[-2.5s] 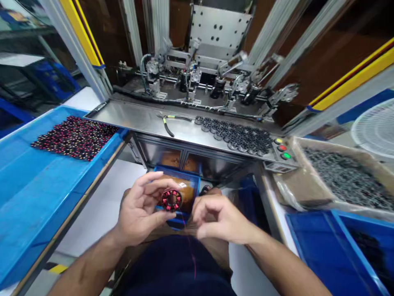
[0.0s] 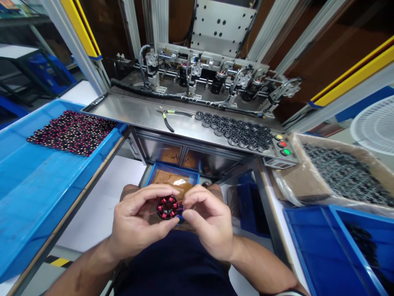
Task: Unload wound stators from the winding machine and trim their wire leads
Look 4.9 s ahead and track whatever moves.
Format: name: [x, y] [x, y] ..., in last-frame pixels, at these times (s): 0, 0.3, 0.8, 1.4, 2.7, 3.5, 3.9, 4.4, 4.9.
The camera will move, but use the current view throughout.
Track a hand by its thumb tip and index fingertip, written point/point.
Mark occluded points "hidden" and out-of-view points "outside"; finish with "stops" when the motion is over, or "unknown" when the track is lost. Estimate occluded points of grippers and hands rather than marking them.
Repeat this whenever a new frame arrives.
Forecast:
stator wound with red wire: [167, 208] [171, 210] [170, 213] [169, 209] [177, 203] [180, 200] [182, 205] stops
left hand: [174, 218]/[173, 194] [176, 220]/[177, 197] [176, 223]/[180, 198] [176, 220]/[178, 194] [184, 232]/[172, 186] [167, 215]/[167, 201] [177, 215]/[181, 201] [182, 219]/[173, 196] [180, 217]/[173, 196]
right hand: [184, 210]/[186, 209] [186, 208]/[188, 215] [185, 216]/[182, 212] [186, 227]/[190, 201] [193, 204]/[190, 210] [194, 196]/[192, 205] [197, 208]/[192, 210] [192, 195]/[191, 207] [192, 196]/[192, 207]

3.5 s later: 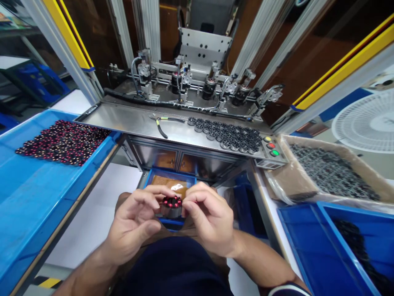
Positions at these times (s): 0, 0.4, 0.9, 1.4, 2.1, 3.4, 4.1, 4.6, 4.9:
stator wound with red wire: [172, 206] [174, 211] [176, 211] [174, 213] [180, 215] [180, 214] [182, 213] [181, 210] [183, 200]
left hand: [159, 221]/[159, 208] [169, 222]/[174, 207] [176, 224]/[164, 202] [174, 223]/[164, 202] [177, 219]/[183, 211] [174, 198]/[192, 223] [178, 201]/[195, 217] [169, 187]/[195, 206] [185, 216]/[190, 191]
right hand: [185, 201]/[184, 210] [188, 212]/[183, 216] [185, 201]/[184, 212] [184, 202]/[185, 212] [194, 221]/[190, 221] [196, 213]/[192, 215] [202, 211]/[197, 214] [202, 208]/[199, 213] [206, 200]/[203, 206]

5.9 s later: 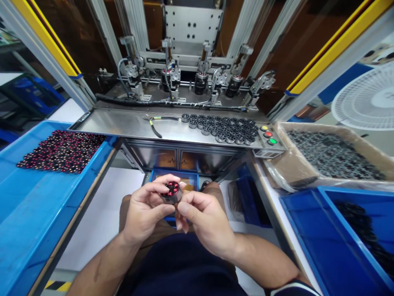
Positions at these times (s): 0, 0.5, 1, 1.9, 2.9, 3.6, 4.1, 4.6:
stator wound with red wire: [172, 192] [176, 201] [177, 206] [176, 210] [104, 198] [147, 192] [152, 194] [151, 194]
green and black wire cutters: [155, 122] [155, 122] [155, 122] [155, 122] [155, 122] [182, 220] [179, 219] [183, 220]
left hand: [173, 206]/[168, 191] [177, 223]/[171, 191] [180, 221]/[179, 193] [171, 222]/[179, 209] [112, 209]/[98, 191] [150, 201]/[145, 183] [157, 203]/[152, 182] [150, 202]/[148, 189]
right hand: [177, 206]/[180, 215] [188, 204]/[172, 206] [183, 222]/[184, 197] [196, 201]/[199, 210] [156, 128]/[159, 122] [178, 244]/[172, 205] [180, 233]/[167, 200] [187, 232]/[171, 202]

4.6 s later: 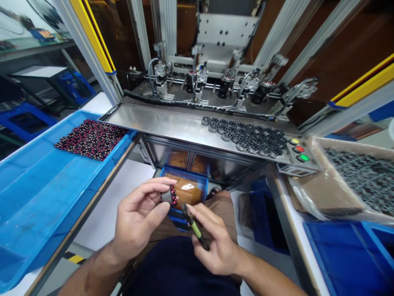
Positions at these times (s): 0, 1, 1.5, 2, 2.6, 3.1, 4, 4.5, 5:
stator wound with red wire: [169, 196] [170, 200] [174, 205] [174, 207] [175, 203] [174, 203] [173, 203] [63, 184] [53, 152]
green and black wire cutters: [195, 227] [195, 224] [194, 225] [202, 211] [214, 239] [204, 238] [215, 221] [165, 141] [149, 115]
left hand: [167, 203]/[168, 190] [167, 209]/[169, 201] [171, 214]/[174, 206] [173, 219]/[172, 205] [170, 211]/[176, 201] [168, 213]/[173, 206] [166, 212]/[163, 206] [73, 181]/[54, 172] [55, 149]/[51, 149]
right hand: [197, 240]/[186, 206] [198, 237]/[184, 205] [196, 238]/[182, 203] [201, 226]/[193, 194] [218, 268]/[202, 218] [215, 274]/[198, 222] [215, 250]/[204, 204] unknown

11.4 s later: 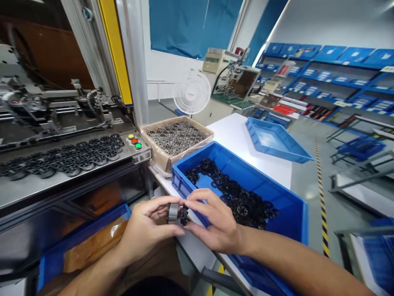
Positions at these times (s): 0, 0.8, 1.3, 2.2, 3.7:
bare metal stator core: [173, 214] [180, 220] [92, 193] hidden hidden
black plastic end cap: [183, 215] [186, 222] [98, 193] hidden hidden
left hand: [184, 233]/[181, 200] [190, 246]/[192, 207] [95, 197]/[100, 183] [99, 130]/[95, 114] [184, 193]/[184, 175]
right hand: [187, 224]/[184, 206] [188, 233]/[185, 214] [189, 211]/[184, 200] [207, 199]/[199, 190] [207, 181]/[203, 179]

